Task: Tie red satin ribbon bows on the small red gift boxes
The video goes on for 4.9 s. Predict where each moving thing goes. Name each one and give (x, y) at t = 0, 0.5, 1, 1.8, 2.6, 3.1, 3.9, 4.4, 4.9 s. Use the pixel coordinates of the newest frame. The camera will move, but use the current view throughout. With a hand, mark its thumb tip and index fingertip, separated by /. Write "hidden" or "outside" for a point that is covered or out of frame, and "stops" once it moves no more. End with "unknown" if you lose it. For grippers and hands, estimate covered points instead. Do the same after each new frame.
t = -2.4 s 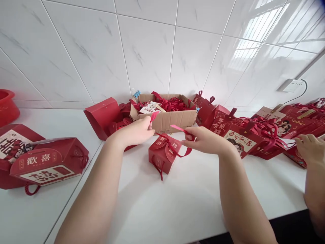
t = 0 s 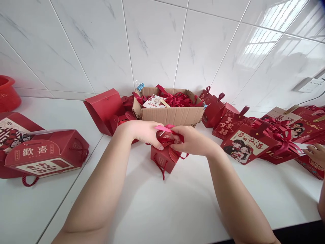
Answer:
red satin ribbon: (168, 134) (167, 133) (166, 132) (166, 134) (169, 141) (171, 143) (170, 133) stops
left hand: (164, 149)/(166, 139) (163, 148)/(167, 137) (166, 144)/(164, 140) (163, 153)/(165, 143) (165, 106)/(157, 122) (175, 126)/(170, 125) (171, 142)/(171, 135) (170, 144)/(170, 137) (169, 143)/(165, 139)
right hand: (177, 147)/(179, 142) (178, 146)/(180, 141) (176, 147)/(178, 141) (177, 148)/(177, 142) (187, 122)/(189, 133) (192, 111)/(204, 127) (176, 145)/(178, 143) (176, 146)/(181, 143) (178, 146)/(181, 143)

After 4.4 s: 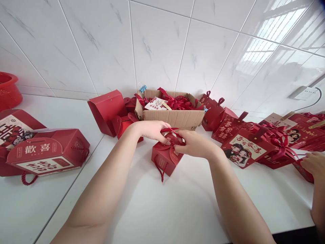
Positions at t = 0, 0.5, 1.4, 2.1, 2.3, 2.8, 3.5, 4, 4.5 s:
red satin ribbon: (172, 136) (173, 135) (175, 136) (176, 137) (175, 137) (174, 142) stops
left hand: (171, 145)/(171, 139) (170, 145)/(166, 141) (171, 142)/(161, 141) (169, 143)/(159, 143) (170, 144)/(159, 143) (167, 147)/(162, 145) (172, 145)/(160, 144) (170, 144)/(160, 144) (169, 146)/(157, 140)
right hand: (177, 148)/(183, 145) (179, 148)/(182, 145) (181, 146)/(195, 146) (181, 147)/(189, 149) (182, 145)/(183, 142) (184, 145)/(178, 143) (181, 145)/(186, 144) (182, 150)/(193, 144) (192, 136)/(206, 141)

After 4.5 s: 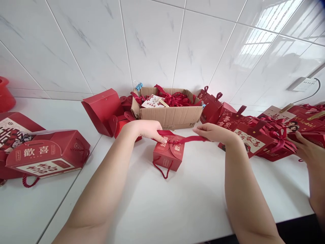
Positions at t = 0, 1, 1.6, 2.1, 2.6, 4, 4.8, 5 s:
left hand: (167, 144)/(155, 138) (146, 83)/(149, 92) (162, 82)/(156, 84) (157, 74)/(155, 75) (150, 73)/(146, 77) (166, 143)/(164, 143) (169, 146)/(166, 144) (169, 145)/(166, 144)
right hand: (191, 132)/(204, 137) (235, 94)/(226, 104) (223, 90)/(223, 93) (225, 92)/(225, 79) (230, 92)/(229, 75) (185, 144)/(190, 145) (190, 137)/(189, 140) (185, 127)/(182, 131)

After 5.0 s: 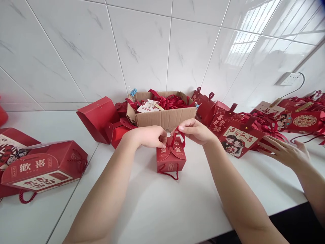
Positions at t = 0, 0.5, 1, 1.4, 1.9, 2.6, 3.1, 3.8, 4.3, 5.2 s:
small red gift box with cord handle: (171, 155) (177, 158) (178, 158) (177, 157) (177, 157) (179, 158) (179, 159) (176, 164) (180, 158) (181, 155)
red satin ribbon: (173, 140) (181, 140) (182, 140) (183, 139) (183, 140) (181, 141) (177, 141) (176, 138) (182, 134) (185, 136)
left hand: (165, 148)/(162, 147) (173, 149)/(169, 147) (187, 135)/(183, 136) (185, 131)/(182, 134) (184, 135)/(179, 135) (176, 145)/(173, 145) (173, 145)/(170, 146) (183, 131)/(181, 136) (184, 132)/(172, 133) (187, 138)/(183, 135)
right hand: (178, 129)/(176, 133) (183, 138)/(183, 133) (183, 140)/(186, 135) (180, 142)/(179, 142) (180, 142)/(180, 142) (180, 142)/(179, 141) (179, 142)/(177, 141) (179, 149)/(176, 152) (182, 137)/(181, 146) (185, 136)/(190, 132)

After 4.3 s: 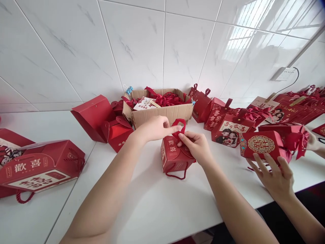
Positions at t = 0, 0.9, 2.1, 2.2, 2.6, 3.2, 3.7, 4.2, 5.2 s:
small red gift box with cord handle: (177, 155) (181, 151) (180, 151) (180, 151) (181, 153) (183, 158) (185, 159) (186, 159) (183, 156)
red satin ribbon: (178, 130) (185, 132) (182, 129) (182, 129) (184, 128) (187, 136) (192, 139) (193, 139) (190, 137)
left hand: (180, 128)/(169, 130) (183, 134)/(179, 131) (185, 138)/(182, 130) (185, 137)/(183, 130) (181, 135)/(182, 127) (178, 135)/(177, 126) (183, 139)/(179, 129) (181, 136)/(181, 133) (177, 135)/(176, 128)
right hand: (178, 133)/(178, 143) (180, 132)/(186, 128) (184, 132)/(182, 136) (184, 132)/(182, 135) (185, 132)/(181, 134) (182, 133)/(182, 131) (186, 131)/(186, 131) (186, 131)/(185, 132) (183, 133)/(182, 133)

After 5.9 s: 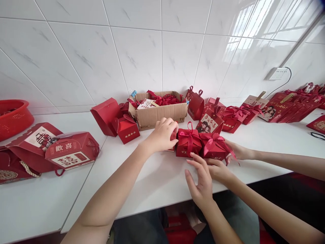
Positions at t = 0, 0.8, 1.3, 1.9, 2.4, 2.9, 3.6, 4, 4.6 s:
small red gift box with cord handle: (171, 138) (162, 128) stops
red satin ribbon: (174, 131) (164, 122) stops
red gift box with bow and gold emblem: (188, 142) (186, 141) (184, 139) (165, 147) (168, 149) stops
wider red gift box with bow: (214, 146) (214, 146) (211, 148) (202, 152) (200, 155) (201, 156) (201, 156) (201, 157) (203, 154)
left hand: (175, 140)/(176, 137) (178, 147)/(177, 134) (194, 154)/(172, 127) (160, 165)/(153, 133) (162, 167)/(158, 138) (160, 167)/(159, 147) (160, 167)/(163, 147) (159, 168)/(163, 147) (161, 167)/(161, 145)
right hand: (188, 174)/(186, 165) (223, 162)/(245, 148) (209, 160)/(210, 139) (200, 166)/(209, 138) (199, 169)/(209, 140) (199, 169)/(210, 140) (200, 170)/(210, 140) (199, 171)/(211, 140) (202, 168)/(217, 141)

